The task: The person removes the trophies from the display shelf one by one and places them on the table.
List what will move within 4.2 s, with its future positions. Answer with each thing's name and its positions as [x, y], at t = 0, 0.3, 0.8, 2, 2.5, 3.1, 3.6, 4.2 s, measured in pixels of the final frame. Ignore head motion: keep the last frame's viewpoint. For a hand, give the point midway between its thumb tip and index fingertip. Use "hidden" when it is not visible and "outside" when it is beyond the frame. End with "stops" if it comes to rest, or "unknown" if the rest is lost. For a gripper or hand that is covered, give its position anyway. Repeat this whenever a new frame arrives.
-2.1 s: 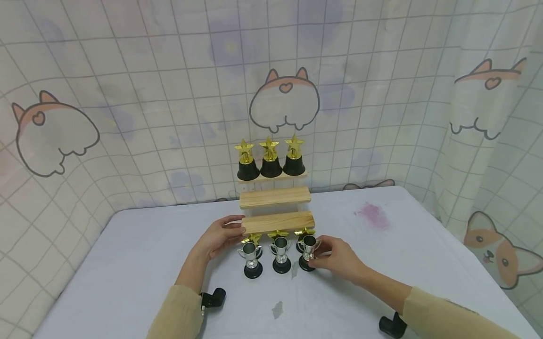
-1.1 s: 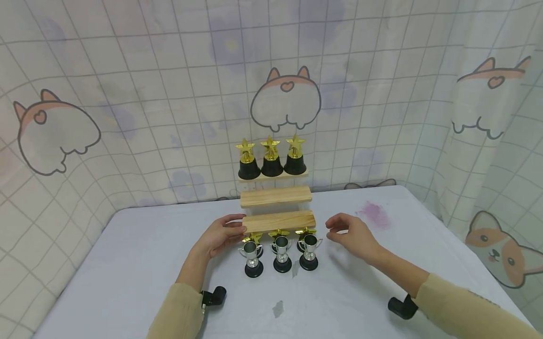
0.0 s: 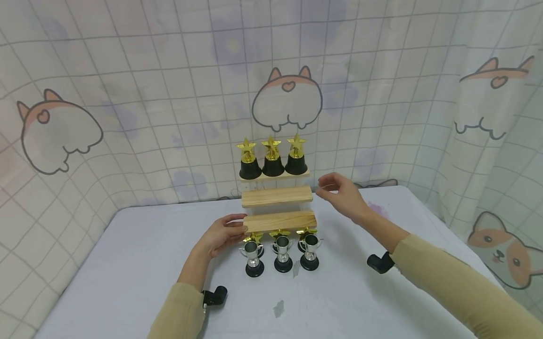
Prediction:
gold star trophy with black base: [296, 156] [296, 156] [296, 156] [296, 157] [296, 157] [296, 158] [302, 161] [307, 167]
right hand: [316, 186] [311, 178] [306, 165] [297, 155] [296, 155] [296, 156] [302, 159] [305, 166]

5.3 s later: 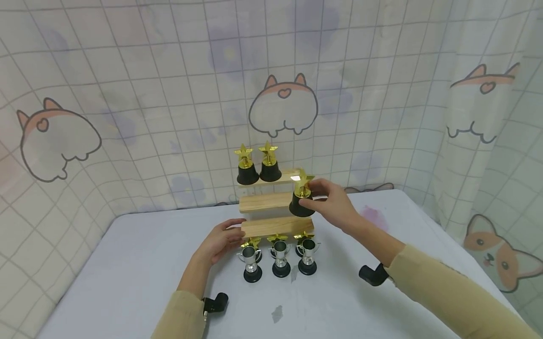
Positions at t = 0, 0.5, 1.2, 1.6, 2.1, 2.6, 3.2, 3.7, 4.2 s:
gold star trophy with black base: [302, 196] [301, 206] [295, 223] [286, 241] [276, 264] [271, 275] [264, 287] [260, 293] [253, 291]
right hand: [301, 194] [300, 206] [294, 224] [285, 238] [276, 259] [270, 270] [264, 281] [260, 285] [254, 283]

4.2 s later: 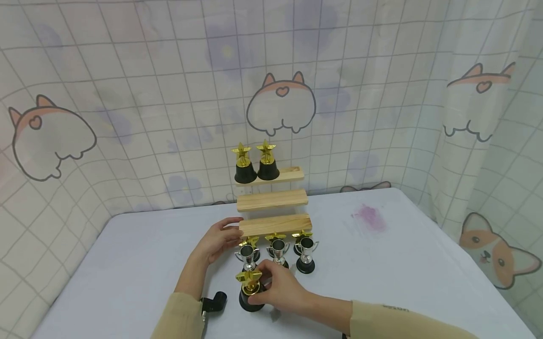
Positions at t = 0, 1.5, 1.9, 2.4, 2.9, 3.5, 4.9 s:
right hand: [252, 283] [273, 267] [274, 237] [277, 201] [277, 173] [272, 159] [268, 159]

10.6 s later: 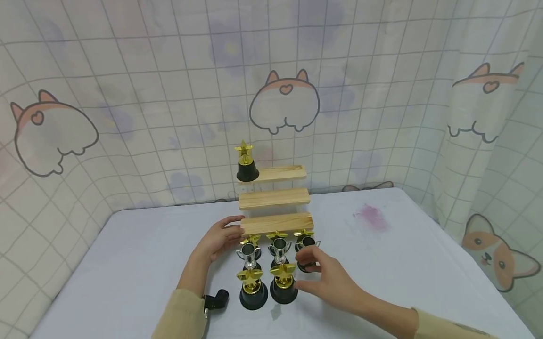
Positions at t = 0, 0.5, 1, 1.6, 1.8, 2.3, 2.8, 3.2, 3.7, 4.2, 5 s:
gold star trophy with black base: [246, 163] [246, 163] [246, 163] [246, 163] [246, 163] [246, 163] [246, 163] [245, 163] [252, 161] [261, 163] [278, 180]
right hand: [292, 266] [296, 238] [287, 202] [268, 170] [262, 168] [255, 164] [248, 162] [247, 162] [253, 160] [262, 161] [278, 179]

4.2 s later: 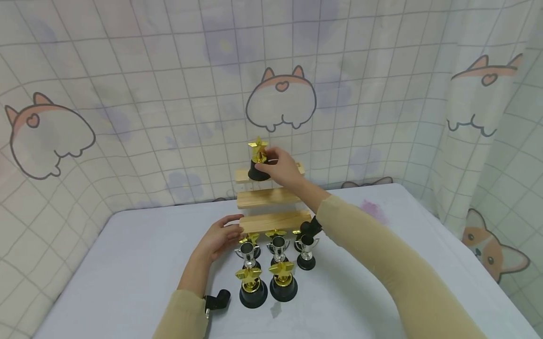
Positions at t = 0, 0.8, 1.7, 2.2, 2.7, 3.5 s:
gold star trophy with black base: [259, 161] [275, 178] [297, 204] [314, 225] [321, 250] [315, 275]
right hand: [259, 159] [275, 177] [297, 202] [311, 221] [319, 244] [311, 267]

